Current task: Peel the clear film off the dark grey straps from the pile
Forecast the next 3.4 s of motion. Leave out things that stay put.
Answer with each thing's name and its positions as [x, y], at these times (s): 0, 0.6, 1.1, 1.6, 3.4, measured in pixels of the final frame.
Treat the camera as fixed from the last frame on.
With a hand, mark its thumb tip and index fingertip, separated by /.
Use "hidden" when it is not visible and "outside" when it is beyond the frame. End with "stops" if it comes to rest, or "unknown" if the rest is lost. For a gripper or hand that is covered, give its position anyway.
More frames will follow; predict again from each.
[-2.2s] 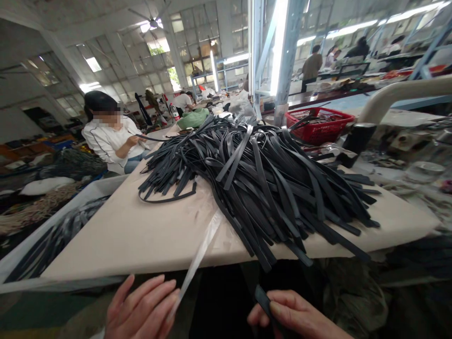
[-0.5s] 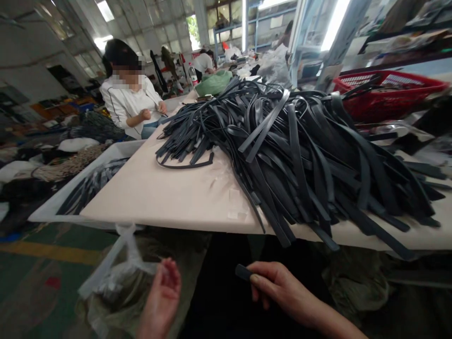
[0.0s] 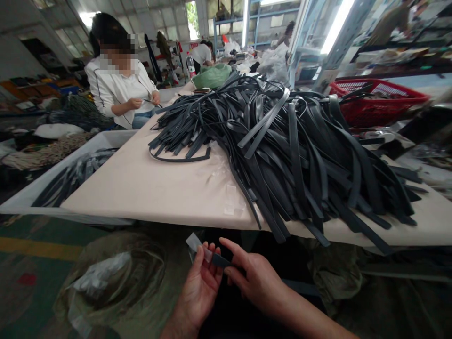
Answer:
dark grey strap: [223, 263] [224, 264] [226, 254] [226, 252] [220, 277]
clear plastic film sleeve: [194, 244] [185, 243] [176, 244] [185, 247] [198, 252]
left hand: [202, 252]/[205, 247] [194, 246]/[196, 242] [194, 244]/[199, 242] [195, 244]/[199, 241] [207, 255]/[213, 253]
right hand: [228, 271]/[218, 242] [238, 272]/[226, 239] [246, 260]/[235, 230] [246, 253]/[233, 232] [237, 295]/[227, 305]

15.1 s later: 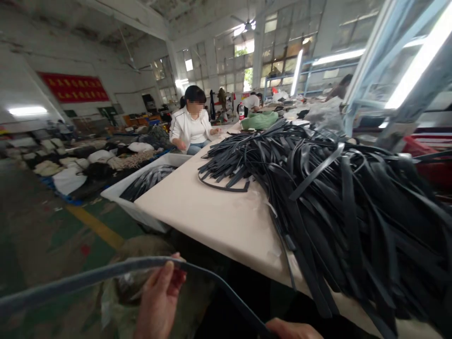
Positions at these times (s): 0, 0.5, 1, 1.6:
dark grey strap: [191, 267] [239, 303] [248, 305] [256, 310]
clear plastic film sleeve: [99, 274] [208, 285] [220, 280] [234, 286]
left hand: [174, 264]/[173, 261] [220, 291]/[221, 291] [231, 287]/[233, 287] [245, 298]/[248, 298]

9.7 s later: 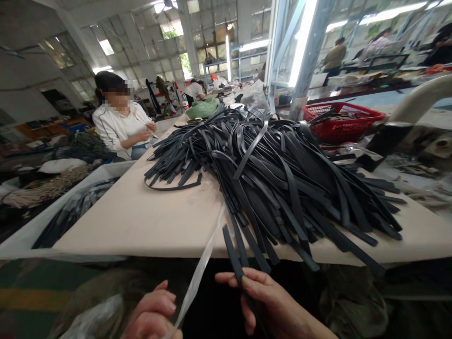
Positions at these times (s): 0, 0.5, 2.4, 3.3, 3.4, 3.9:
dark grey strap: [238, 269] [217, 262] [228, 291] [225, 304] [224, 302] [222, 304]
clear plastic film sleeve: [218, 250] [209, 302] hidden [182, 291] [181, 291] [184, 299]
right hand: [239, 279]/[222, 284] [216, 270]/[210, 275] [234, 298]/[231, 312] [238, 314]/[245, 328] [236, 312]/[245, 327] [225, 307]/[229, 320]

